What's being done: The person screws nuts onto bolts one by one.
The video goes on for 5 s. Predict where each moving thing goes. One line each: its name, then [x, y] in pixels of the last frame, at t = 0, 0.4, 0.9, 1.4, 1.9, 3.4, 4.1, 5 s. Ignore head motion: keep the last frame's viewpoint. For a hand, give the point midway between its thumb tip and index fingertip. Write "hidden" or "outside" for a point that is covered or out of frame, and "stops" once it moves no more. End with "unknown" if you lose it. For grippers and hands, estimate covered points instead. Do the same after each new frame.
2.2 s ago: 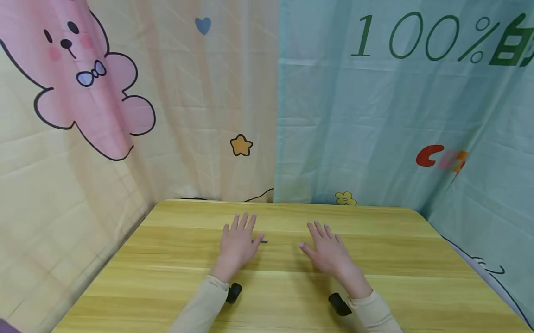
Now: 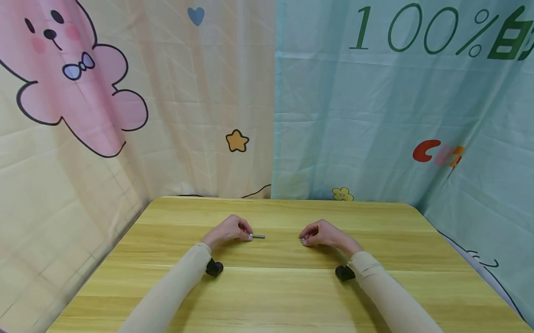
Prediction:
silver metal bolt: [257, 237] [258, 237] [257, 235] [260, 226] [265, 220] [265, 212] [269, 208] [274, 206]
small silver hex nut: [302, 240] [302, 240] [302, 240] [302, 239] [302, 237] [299, 222] [299, 213] [294, 209]
left hand: [250, 239] [250, 238] [250, 237] [253, 229] [257, 223] [257, 213] [260, 210] [265, 207]
right hand: [301, 243] [301, 243] [301, 242] [300, 241] [300, 240] [297, 224] [296, 214] [291, 210]

